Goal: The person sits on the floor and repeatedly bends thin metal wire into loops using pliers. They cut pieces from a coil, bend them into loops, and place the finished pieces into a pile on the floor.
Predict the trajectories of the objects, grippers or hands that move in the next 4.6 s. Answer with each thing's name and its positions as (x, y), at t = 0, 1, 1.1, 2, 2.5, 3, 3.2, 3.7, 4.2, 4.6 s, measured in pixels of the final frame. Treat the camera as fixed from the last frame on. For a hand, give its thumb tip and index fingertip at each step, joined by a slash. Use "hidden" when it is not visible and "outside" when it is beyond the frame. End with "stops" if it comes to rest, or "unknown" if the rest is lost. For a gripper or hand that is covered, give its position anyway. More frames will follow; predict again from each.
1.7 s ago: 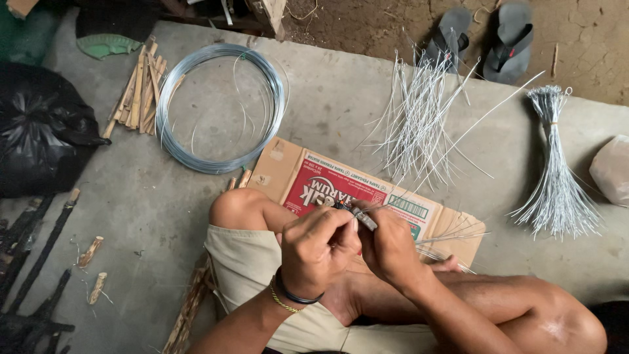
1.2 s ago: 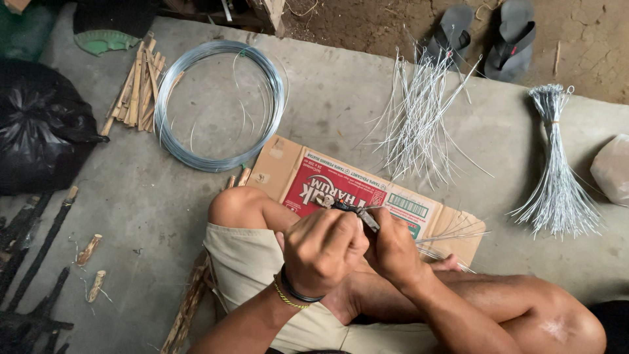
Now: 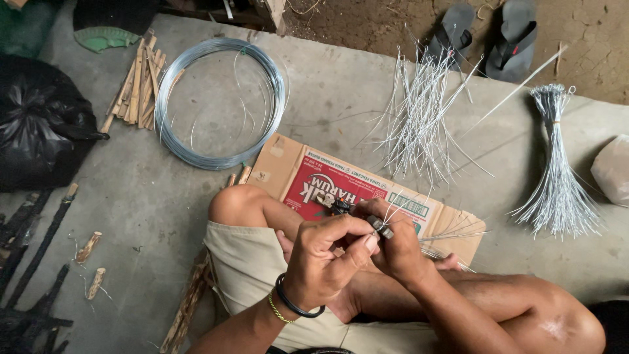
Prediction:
gray metal pliers: (381, 229) (380, 229) (379, 229) (370, 216) (369, 211) (368, 214) (368, 214) (371, 218) (368, 213) (369, 218)
long looped wire piece: (403, 199) (407, 164) (404, 170) (391, 165) (391, 164) (403, 170) (403, 170) (406, 171) (372, 172) (412, 184)
left hand: (372, 242)/(371, 235) (366, 238)/(367, 230) (365, 234)/(364, 225) (347, 209)/(356, 218) (348, 210)/(349, 214) (350, 214)/(347, 214) (353, 216)/(351, 218) (358, 220)/(355, 218) (352, 209)/(348, 209) (349, 217)/(351, 223)
right hand: (356, 231)/(361, 207) (371, 227)/(376, 210) (372, 228)/(375, 213) (367, 223)/(369, 207) (360, 218)/(361, 194) (360, 216)/(361, 195) (361, 217)/(361, 195) (368, 218)/(368, 207) (361, 221)/(363, 198) (362, 223)/(359, 197)

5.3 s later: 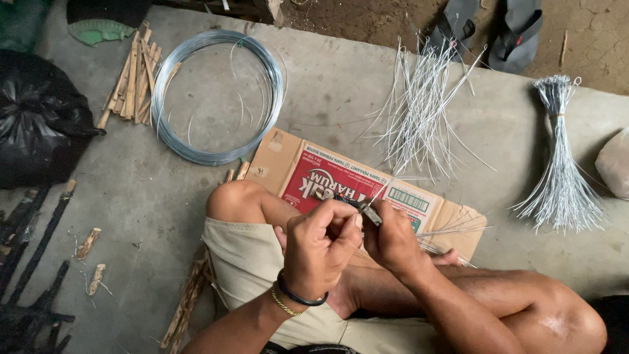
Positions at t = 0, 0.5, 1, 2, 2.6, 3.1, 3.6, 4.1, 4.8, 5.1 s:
long looped wire piece: (398, 179) (375, 172) (384, 170) (391, 167) (391, 162) (395, 173) (396, 172) (405, 175) (408, 176) (402, 179)
left hand: (359, 219)/(356, 221) (348, 208)/(343, 208) (350, 208)/(343, 197) (361, 226)/(362, 234) (352, 214)/(350, 215) (340, 218)/(346, 205) (343, 210)/(358, 228) (353, 222)/(357, 228) (354, 225)/(361, 238) (355, 226)/(356, 235)
right hand: (364, 217)/(367, 203) (360, 214)/(363, 194) (365, 215)/(367, 200) (366, 215)/(366, 200) (361, 219)/(363, 205) (359, 218)/(359, 194) (366, 219)/(365, 204) (358, 224)/(356, 194) (360, 222)/(362, 195) (363, 221)/(361, 203)

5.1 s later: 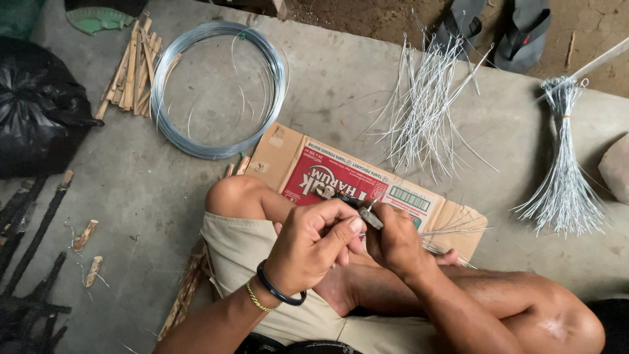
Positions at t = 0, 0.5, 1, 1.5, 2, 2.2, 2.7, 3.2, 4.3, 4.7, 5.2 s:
gray metal pliers: (371, 219) (370, 215) (358, 203) (352, 205) (367, 188) (368, 184) (360, 193) (382, 240) (387, 279) (384, 275) (378, 270)
long looped wire piece: (408, 177) (407, 172) (398, 155) (361, 171) (416, 145) (409, 147) (400, 173) (441, 226) (463, 262) (428, 263) (416, 246)
left hand: (359, 222)/(360, 232) (355, 215)/(353, 214) (339, 209)/(339, 192) (334, 201)/(330, 199) (334, 197)/(339, 207) (330, 197)/(337, 210) (333, 207)/(336, 222) (368, 263)/(369, 282) (374, 292)/(366, 312) (371, 286)/(367, 309) (361, 281)/(351, 303)
right hand: (366, 218)/(365, 200) (363, 219)/(365, 200) (359, 220)/(363, 203) (349, 215)/(352, 203) (364, 199)/(373, 188) (369, 199)/(378, 185) (359, 207)/(361, 190) (353, 235)/(370, 202) (362, 244)/(373, 241) (356, 247)/(369, 235) (353, 248)/(368, 232)

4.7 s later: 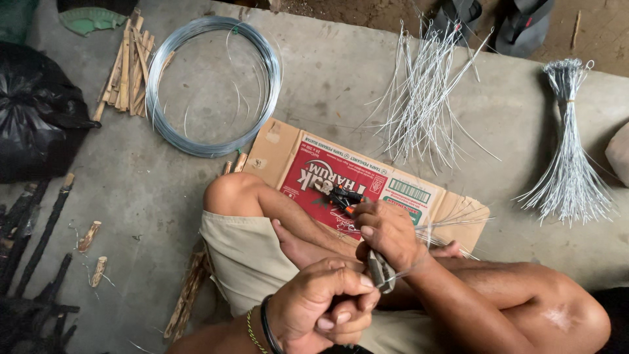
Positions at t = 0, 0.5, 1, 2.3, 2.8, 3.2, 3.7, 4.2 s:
gray metal pliers: (379, 270) (374, 266) (375, 230) (379, 222) (381, 222) (378, 221) (361, 195) (377, 188)
long looped wire piece: (423, 258) (411, 241) (383, 206) (402, 187) (429, 178) (415, 185) (414, 156) (410, 155)
left hand: (365, 282)/(361, 306) (356, 278)/(345, 300) (352, 252)/(359, 270) (365, 236)/(361, 226) (368, 235)/(362, 225) (367, 228)/(361, 220) (356, 215)/(360, 216) (345, 197)/(353, 192)
right hand: (350, 243)/(363, 230) (348, 244)/(363, 228) (351, 223)/(365, 196) (374, 218)/(386, 190) (374, 219)/(386, 193) (369, 219)/(378, 201) (368, 215)/(362, 188) (368, 193)/(369, 180)

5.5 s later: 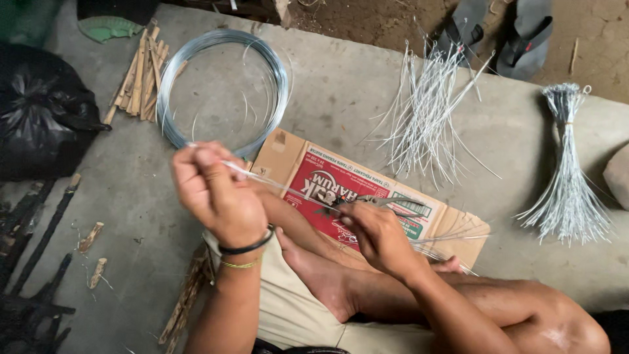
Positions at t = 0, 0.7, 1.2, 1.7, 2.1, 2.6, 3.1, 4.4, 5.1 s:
gray metal pliers: (391, 205) (391, 205) (391, 205) (391, 205) (391, 205) (391, 205) (391, 205) hidden (378, 191)
orange and black wire cutters: (344, 204) (344, 204) (344, 204) (344, 204) (347, 210) (327, 218) (330, 216) (303, 192) (303, 192)
long looped wire piece: (295, 193) (293, 227) (326, 231) (315, 206) (311, 203) (314, 203) (317, 205) (352, 168) hidden
left hand: (206, 152)/(211, 153) (137, 224)/(118, 220) (328, 228)/(330, 223) (307, 217)/(316, 212) (305, 213)/(314, 207) (309, 207)/(314, 202) (312, 209)/(315, 205) (355, 231)/(369, 218) (310, 199)/(318, 187)
right hand: (346, 220)/(340, 209) (327, 236)/(321, 229) (330, 238)/(329, 229) (365, 212)/(370, 202) (350, 221)/(359, 202) (323, 236)/(325, 211) (329, 232)/(335, 212) (366, 202)/(354, 203) (372, 212)/(370, 192)

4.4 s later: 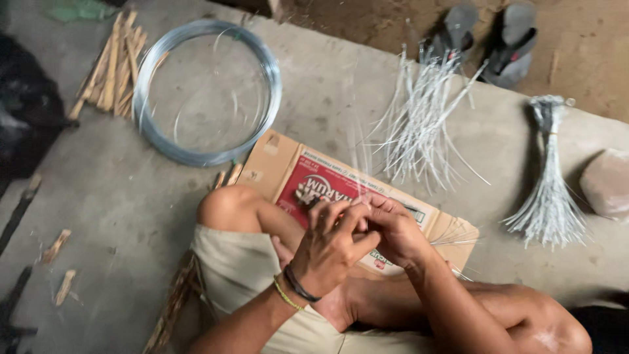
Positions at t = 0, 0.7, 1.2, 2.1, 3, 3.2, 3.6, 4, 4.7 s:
gray metal pliers: hidden (375, 192) (386, 210) hidden (316, 174) stops
small bunch of wires: (447, 243) (447, 243) (397, 225) (389, 222) (300, 179) stops
thin wire piece: hidden hidden hidden hidden (338, 126) (347, 135) (348, 140) (346, 137) (347, 133)
left hand: (367, 242)/(383, 229) (320, 205)/(329, 191) (335, 186)/(337, 172) (229, 103)/(234, 107) (309, 111)/(310, 96) (329, 136)/(327, 117) (342, 149)/(344, 130) (341, 146)/(338, 137) (345, 150)/(341, 136)
right hand: (369, 206)/(357, 206) (370, 213)/(369, 194) (393, 234)/(396, 224) (383, 233)/(386, 211) (392, 128)/(394, 113) (372, 146)/(365, 133) (363, 149)/(356, 139) (354, 154)/(349, 136) (357, 143)/(357, 141)

